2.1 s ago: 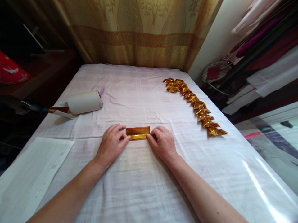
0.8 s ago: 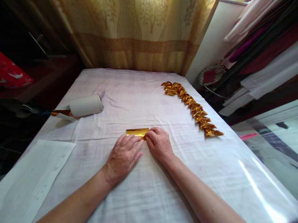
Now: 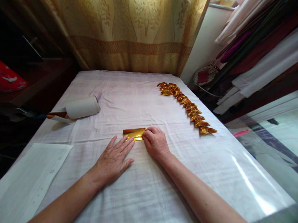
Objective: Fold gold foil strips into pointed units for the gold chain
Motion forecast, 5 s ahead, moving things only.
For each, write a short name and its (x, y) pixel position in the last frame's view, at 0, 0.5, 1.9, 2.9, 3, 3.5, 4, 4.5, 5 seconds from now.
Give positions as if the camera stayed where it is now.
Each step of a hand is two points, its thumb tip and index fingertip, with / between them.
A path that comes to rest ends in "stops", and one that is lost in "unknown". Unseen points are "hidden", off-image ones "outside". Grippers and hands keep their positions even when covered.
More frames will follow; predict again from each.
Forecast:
gold foil strip with white backing: (134, 134) (134, 134) (134, 134) (135, 134) (134, 134) (134, 135) (134, 137) (133, 141) (136, 150)
left hand: (132, 159)/(136, 143) (127, 157)/(130, 142) (125, 152)/(127, 142) (127, 147)/(126, 141) (128, 144)/(126, 141) (126, 141)/(124, 140) (125, 137)/(122, 128) (124, 135)/(124, 134) (129, 142)/(132, 123)
right hand: (143, 135)/(142, 136) (142, 137)/(140, 134) (141, 151)/(142, 136) (146, 151)/(143, 138) (147, 148)/(144, 137) (146, 138)/(144, 133) unknown

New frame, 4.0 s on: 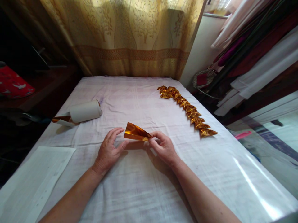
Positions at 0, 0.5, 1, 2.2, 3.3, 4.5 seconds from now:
gold foil strip with white backing: (135, 140) (134, 143) (137, 152) (139, 141) (136, 142) (135, 140)
left hand: (126, 139)/(124, 131) (126, 137)/(126, 136) (130, 144)/(133, 126) (134, 153)/(140, 152) (127, 148)/(127, 142) (141, 163)/(142, 150)

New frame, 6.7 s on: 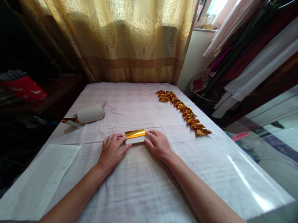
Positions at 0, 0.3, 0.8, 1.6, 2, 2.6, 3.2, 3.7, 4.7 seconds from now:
gold foil strip with white backing: (136, 137) (136, 138) (137, 141) (141, 142) (137, 144) (136, 145) (137, 143) (133, 141) (133, 141)
left hand: (128, 143)/(127, 139) (128, 146)/(129, 143) (128, 144)/(127, 145) (139, 159)/(139, 143) (134, 154)/(135, 142) (130, 148)/(132, 148) (133, 152)/(136, 144) (141, 162)/(141, 148) (141, 161)/(141, 147)
right hand: (145, 140)/(144, 134) (146, 143)/(144, 136) (148, 140)/(148, 133) (149, 136)/(148, 128) (149, 149)/(142, 143) (143, 144)/(142, 146) (143, 141)/(142, 143) stops

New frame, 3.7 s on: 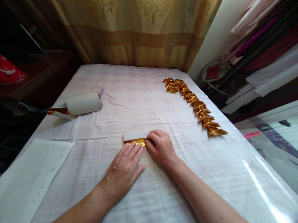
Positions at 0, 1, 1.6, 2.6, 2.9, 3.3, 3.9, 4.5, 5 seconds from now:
left hand: (144, 165)/(144, 148) (144, 164)/(144, 147) (144, 164)/(144, 148) (127, 167)/(129, 152) (128, 167)/(130, 150) (127, 166)/(128, 152) (148, 166)/(145, 147) (126, 155)/(128, 152) (127, 151)/(129, 146)
right hand: (146, 139)/(146, 141) (146, 140)/(146, 142) (149, 142)/(145, 141) (149, 142)/(145, 140) (130, 163)/(127, 144) (143, 163)/(139, 144) (146, 163)/(142, 143) (145, 154)/(141, 144) (145, 146)/(142, 143)

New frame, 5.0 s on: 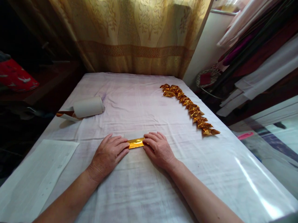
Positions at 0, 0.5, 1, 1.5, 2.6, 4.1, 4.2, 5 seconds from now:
gold foil strip with white backing: (136, 141) (139, 142) (139, 142) (139, 141) (138, 139) (142, 141) (142, 140) (139, 142)
left hand: (128, 149)/(130, 145) (134, 151)/(134, 152) (132, 152)/(133, 151) (132, 147)/(131, 150) (132, 147)/(130, 148) (134, 152)/(140, 148) (134, 152)/(140, 148) (135, 151)/(136, 145)
right hand: (144, 145)/(142, 143) (140, 149)/(138, 151) (136, 151)/(137, 152) (138, 147)/(139, 150) (139, 145)/(140, 147) (145, 146)/(145, 148) (146, 146)/(147, 148) (148, 147)/(142, 145)

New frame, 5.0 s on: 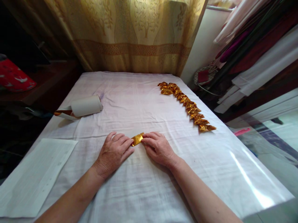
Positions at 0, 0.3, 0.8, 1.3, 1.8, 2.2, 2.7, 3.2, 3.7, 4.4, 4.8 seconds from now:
gold foil strip with white backing: (136, 139) (136, 139) (133, 143) (132, 141) (131, 139) (131, 139) (131, 139) (131, 139) (132, 140) stops
left hand: (133, 148)/(134, 142) (132, 146)/(133, 142) (127, 147)/(132, 144) (129, 154)/(136, 148) (129, 154)/(137, 146) (131, 155)/(137, 147) (132, 155)/(137, 147) (133, 155)/(137, 146) (129, 158)/(135, 151) (124, 148)/(130, 144) (124, 144)/(128, 139)
right hand: (145, 144)/(140, 142) (142, 147)/(136, 143) (137, 149)/(134, 149) (140, 146)/(139, 147) (139, 143)/(142, 146) (140, 143)/(142, 146) (140, 143)/(140, 144) (141, 142)/(140, 143) (142, 141)/(140, 143) (138, 149)/(135, 144) (137, 149)/(136, 145)

